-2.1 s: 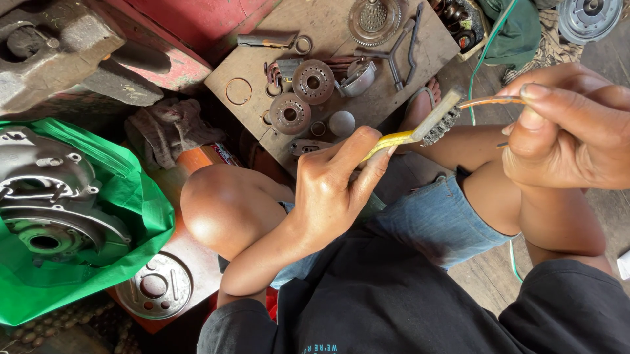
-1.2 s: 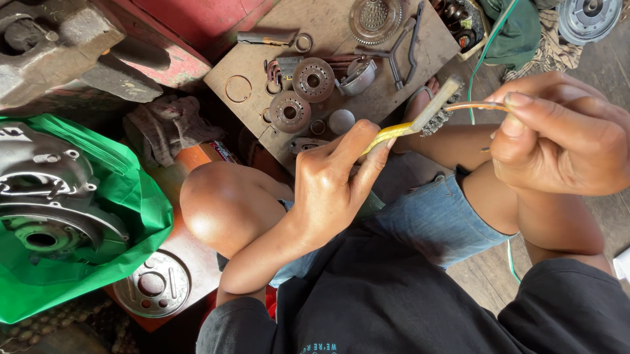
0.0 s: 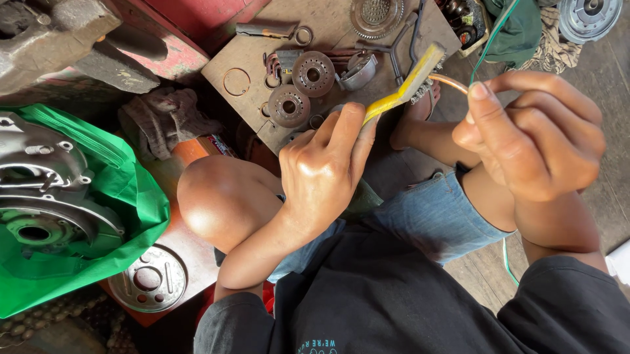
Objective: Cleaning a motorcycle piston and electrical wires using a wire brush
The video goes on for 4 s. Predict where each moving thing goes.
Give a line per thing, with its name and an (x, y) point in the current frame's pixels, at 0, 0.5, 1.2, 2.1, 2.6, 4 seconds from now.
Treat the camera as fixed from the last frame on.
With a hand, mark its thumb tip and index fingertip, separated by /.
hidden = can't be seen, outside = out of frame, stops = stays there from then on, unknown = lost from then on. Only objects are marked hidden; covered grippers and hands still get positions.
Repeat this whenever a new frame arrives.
curved copper-colored wire: (458, 86) (461, 74) (467, 71) (462, 79) (442, 96) (444, 93)
left hand: (372, 117)/(355, 126) (374, 123)/(355, 130) (374, 126)/(358, 133) (372, 130)/(358, 137) (374, 131)/(361, 135) (371, 124)/(359, 128)
right hand: (465, 110)/(479, 92) (495, 75)/(487, 71) (506, 73)/(493, 62) (498, 92)/(490, 68) (479, 113)/(465, 82) (468, 110)/(462, 104)

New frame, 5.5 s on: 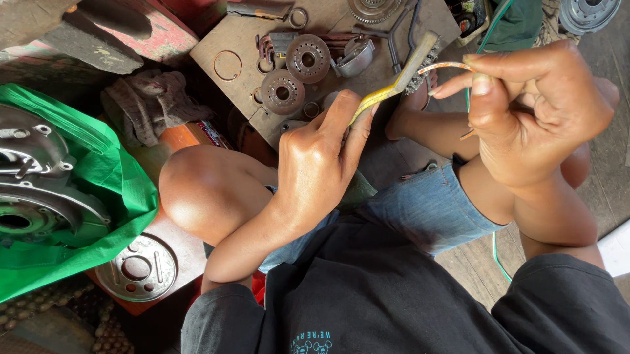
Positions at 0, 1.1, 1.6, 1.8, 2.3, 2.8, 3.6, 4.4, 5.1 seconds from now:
yellow-handled wire brush: (386, 92) (393, 100) (395, 100) (395, 99) (395, 97) (392, 96) (388, 84) (399, 85) (403, 85)
curved copper-colored wire: (454, 64) (474, 68) (467, 81) (467, 78) (472, 68) (461, 76) (464, 77) (483, 69) (470, 73)
left hand: (369, 114)/(356, 116) (374, 120)/(364, 122) (376, 121)/(366, 121) (376, 121)/(365, 120) (376, 119)/(363, 120) (375, 118)/(366, 118) (369, 108)/(360, 110) (385, 112)/(385, 103) (390, 114)/(395, 89)
right hand: (483, 67)/(482, 63) (512, 69)/(502, 60) (487, 107)/(497, 82) (488, 111)/(495, 77) (506, 81)/(506, 64) (480, 109)/(490, 80) (494, 88)/(496, 77) (510, 89)/(521, 81) (490, 100)/(497, 90)

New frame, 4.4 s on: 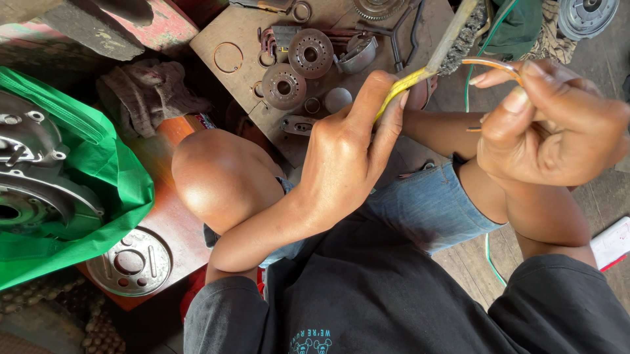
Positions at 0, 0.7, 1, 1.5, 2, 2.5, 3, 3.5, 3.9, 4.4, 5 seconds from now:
yellow-handled wire brush: (414, 78) (419, 78) (414, 75) (421, 71) (419, 70) (420, 69) (421, 66) stops
curved copper-colored wire: (498, 65) (487, 68) (472, 63) (466, 66) (471, 61) (478, 55) (469, 57) (470, 60) (469, 53) (469, 51) (462, 46)
left hand: (399, 105)/(398, 96) (404, 108)/(411, 82) (402, 105)/(414, 72) (404, 94)/(411, 64) (394, 92)/(409, 62) (396, 91)/(407, 62) (397, 93)/(407, 61) (405, 96)/(411, 71) (402, 96)/(407, 65) (408, 96)/(413, 73) (402, 97)/(406, 65)
right hand: (525, 85)/(536, 78) (505, 96)/(513, 86) (486, 94)/(494, 80) (474, 77)/(502, 75) (521, 57)/(534, 51) (507, 62)/(504, 54) (485, 73)/(495, 60) (488, 79)/(500, 66) (486, 70)/(494, 56) (482, 70)/(489, 59) (472, 65)/(481, 55)

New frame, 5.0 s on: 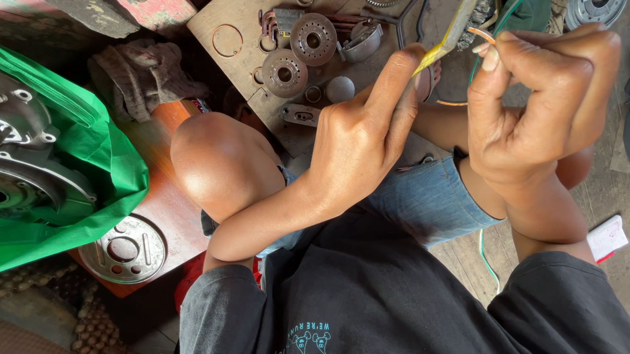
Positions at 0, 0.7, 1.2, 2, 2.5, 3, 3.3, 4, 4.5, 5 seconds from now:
yellow-handled wire brush: (433, 55) (423, 59) (424, 62) (447, 67) (447, 66) (447, 64) (449, 63) (440, 64) (446, 62) (452, 65)
curved copper-colored wire: (486, 36) (469, 43) (473, 43) (518, 59) (513, 67) (502, 66) (503, 63) (487, 56) (502, 52) (503, 65)
left hand: (416, 89)/(422, 55) (407, 87)/(414, 52) (406, 90)/(414, 55) (422, 89)/(435, 62) (415, 88)/(434, 60) (415, 86)/(432, 58) (415, 87)/(432, 58) (415, 93)/(432, 60) (424, 91)/(439, 55) (432, 98)/(443, 62)
right hand: (496, 57)/(504, 47) (484, 61)/(488, 51) (494, 47)/(498, 42) (543, 50)/(551, 44) (536, 68)/(550, 72) (520, 70)/(534, 79) (517, 71)/(528, 79) (503, 63)/(502, 66) (522, 52)/(521, 47) (512, 73)/(519, 94)

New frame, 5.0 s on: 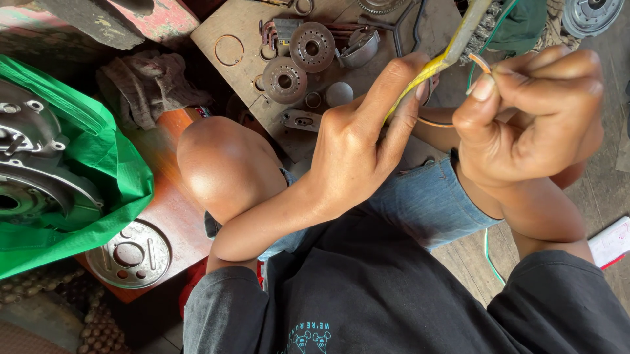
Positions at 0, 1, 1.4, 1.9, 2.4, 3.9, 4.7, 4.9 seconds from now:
yellow-handled wire brush: (434, 66) (421, 58) (421, 60) (420, 63) (417, 59) (422, 64) (415, 73) (414, 89)
curved copper-colored wire: (483, 65) (463, 52) (459, 53) (459, 53) (459, 49) (466, 58) (466, 68) (505, 61)
left hand: (416, 98)/(425, 63) (401, 88)/(410, 53) (405, 93)/(414, 61) (409, 94)/(418, 63) (404, 89)/(416, 58) (402, 91)/(415, 56) (411, 93)/(423, 81) (411, 108)/(430, 113)
right hand: (490, 72)/(501, 92) (469, 67)/(484, 75) (468, 67)/(477, 71) (470, 66)/(454, 74) (477, 55)/(477, 55) (483, 61)/(492, 63) (486, 70)/(498, 61) (521, 62)/(527, 52)

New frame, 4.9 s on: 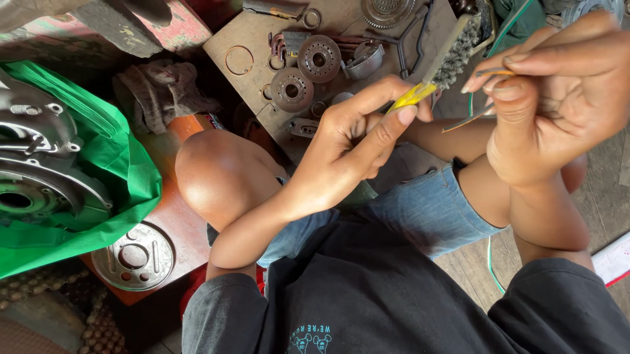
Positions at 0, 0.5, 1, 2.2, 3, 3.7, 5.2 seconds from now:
yellow-handled wire brush: (413, 95) (391, 106) (389, 128) (427, 137) (433, 137) (428, 124) (431, 119)
curved copper-colored wire: (499, 72) (457, 98) (450, 105) (486, 114) (483, 118) (468, 113) (470, 107)
left hand: (410, 113)/(428, 118) (389, 116)/(397, 143) (385, 135)/(377, 158) (421, 141)/(402, 166) (427, 139)/(411, 169) (423, 128)/(409, 160) (426, 122)/(408, 156)
right hand: (512, 72)/(520, 64) (462, 100)/(476, 88) (460, 109)/(471, 89) (498, 116)/(510, 94) (490, 130)/(508, 118) (501, 120)/(481, 117) (523, 110)/(482, 106)

